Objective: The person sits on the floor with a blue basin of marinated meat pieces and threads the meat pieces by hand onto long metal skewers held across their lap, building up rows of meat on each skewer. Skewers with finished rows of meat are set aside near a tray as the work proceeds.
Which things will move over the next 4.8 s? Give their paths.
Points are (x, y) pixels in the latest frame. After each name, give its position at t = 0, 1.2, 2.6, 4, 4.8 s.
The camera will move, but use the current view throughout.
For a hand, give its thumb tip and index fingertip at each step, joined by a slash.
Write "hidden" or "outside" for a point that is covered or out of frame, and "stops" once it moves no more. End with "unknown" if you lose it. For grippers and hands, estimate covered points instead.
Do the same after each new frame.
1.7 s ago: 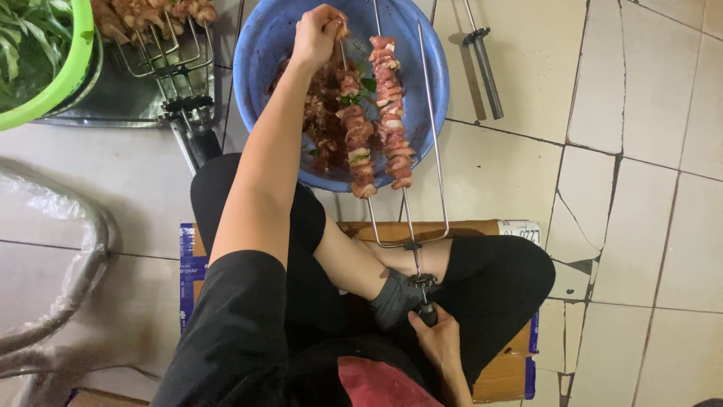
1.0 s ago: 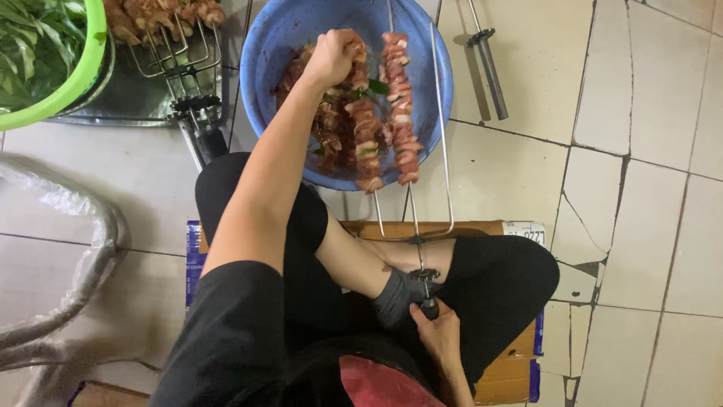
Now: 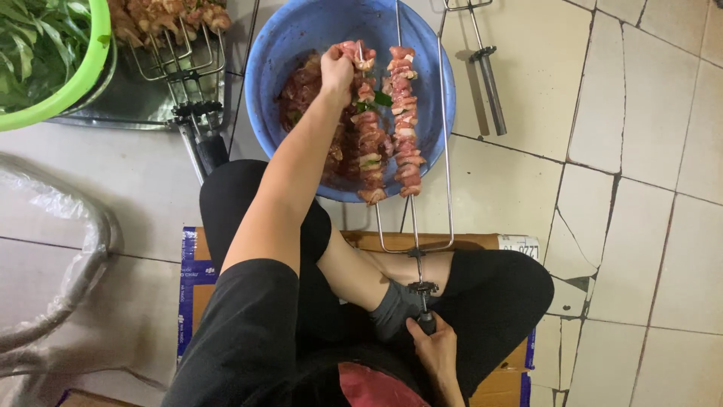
marinated meat piece: (349, 50) (367, 36) (379, 68) (378, 70) (367, 75)
left hand: (353, 44)/(358, 44) (363, 40)/(373, 36) (360, 65)/(365, 51) (360, 50)/(366, 46) (345, 58)/(353, 49)

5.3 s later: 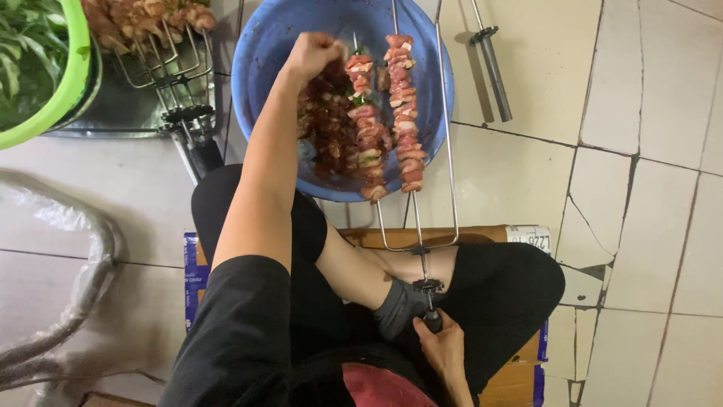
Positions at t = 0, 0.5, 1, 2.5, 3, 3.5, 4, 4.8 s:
three-pronged metal skewer with black handle: (412, 177) (411, 176) (408, 174) (424, 158) (464, 66) (494, 65) (489, 66) (502, 68)
pale fatty meat piece: (340, 50) (355, 28) (354, 43) hidden hidden hidden hidden hidden
left hand: (339, 49)/(338, 52) (352, 28)/(358, 28) (348, 39)/(346, 48) outside outside outside outside (470, 36)/(476, 6)
right hand: (417, 318)/(423, 319) (416, 317)/(424, 315) (415, 315)/(420, 315) (421, 313)/(428, 314) (428, 239)/(437, 237) (423, 224)/(432, 225) (426, 221)/(434, 226) (431, 219)/(440, 221)

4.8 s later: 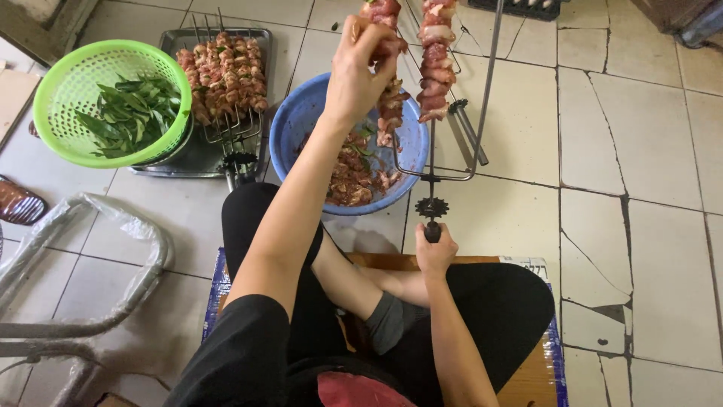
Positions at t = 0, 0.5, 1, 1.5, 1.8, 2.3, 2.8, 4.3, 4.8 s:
three-pronged metal skewer with black handle: (435, 86) (417, 88) (401, 167) (400, 173) (396, 172) (406, 170) (385, 164) (393, 126) (392, 133)
left hand: (392, 53)/(387, 34) (351, 60)/(351, 45) (362, 149)/(368, 145) (358, 155)/(353, 157) (355, 157)/(350, 161) (330, 163)/(330, 158) (319, 71)/(334, 81) (328, 61)/(344, 60) unknown
right hand: (420, 224)/(429, 228) (416, 225)/(425, 232) (425, 293)/(432, 296) (419, 289)/(426, 293) (419, 288)/(424, 292) (422, 289)/(425, 293) (418, 289)/(427, 289) (402, 260)/(408, 263) (399, 256)/(408, 259)

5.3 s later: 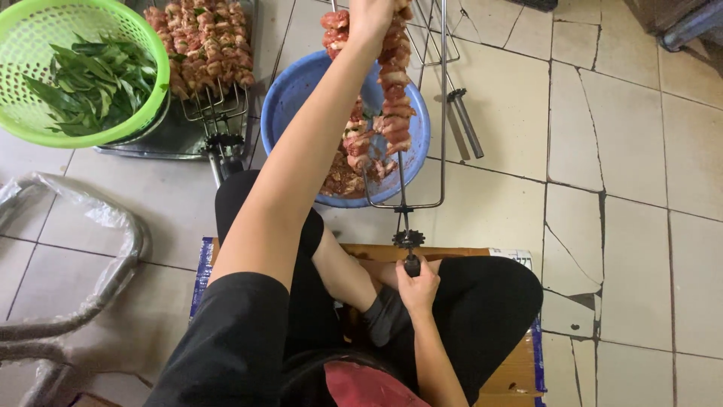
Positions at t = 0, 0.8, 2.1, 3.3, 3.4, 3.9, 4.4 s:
three-pronged metal skewer with black handle: (396, 127) (412, 124) (416, 151) (402, 187) (403, 185) (399, 186) (396, 184)
marinated meat piece: hidden hidden hidden (351, 84) (353, 80) (351, 91) (337, 90)
small green leaf with fatty meat: hidden hidden hidden (343, 76) (346, 72) (348, 77) (328, 84)
right hand: (401, 259)/(409, 259) (401, 257)/(411, 254) (419, 281)/(424, 282) (420, 310)/(425, 315) (420, 308)/(425, 313) stops

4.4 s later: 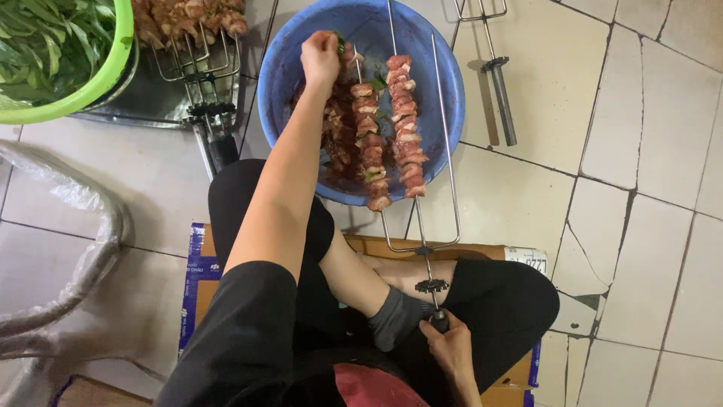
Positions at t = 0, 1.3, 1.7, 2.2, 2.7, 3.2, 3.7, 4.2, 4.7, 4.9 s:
small green leaf with fatty meat: (340, 46) (359, 52) (361, 54) (364, 66) (362, 66) (363, 65) (361, 66) hidden hidden hidden
marinated meat piece: hidden hidden hidden hidden (362, 46) (352, 43) (357, 42) (360, 40) (367, 54) (363, 61)
left hand: (335, 35)/(339, 36) (356, 40)/(362, 46) (354, 39)/(362, 40) (354, 75)/(360, 56) (356, 47)/(366, 44) (351, 52)/(351, 43) (355, 41)/(359, 33) (360, 44)/(365, 38) (361, 55)/(373, 53) (361, 54)/(359, 47)

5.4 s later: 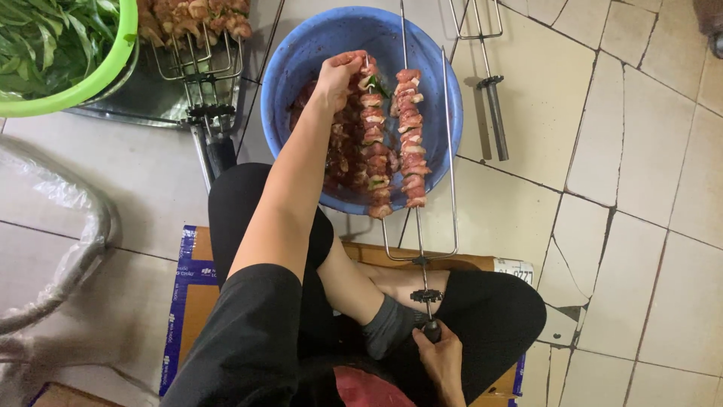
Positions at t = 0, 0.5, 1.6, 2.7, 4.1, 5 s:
three-pronged metal skewer with black handle: (415, 190) (416, 191) (415, 191) (438, 175) (481, 117) (485, 194)
marinated meat piece: (355, 58) (356, 57) (356, 65) (400, 37) hidden hidden
left hand: (359, 55)/(367, 54) (360, 62)/(364, 54) (360, 62)/(364, 62) (391, 43)/(402, 35) unknown
right hand: (417, 329)/(420, 330) (417, 328)/(421, 330) (418, 329)/(427, 327) (417, 322)/(419, 323) (434, 275)/(440, 277) (439, 332)/(443, 339)

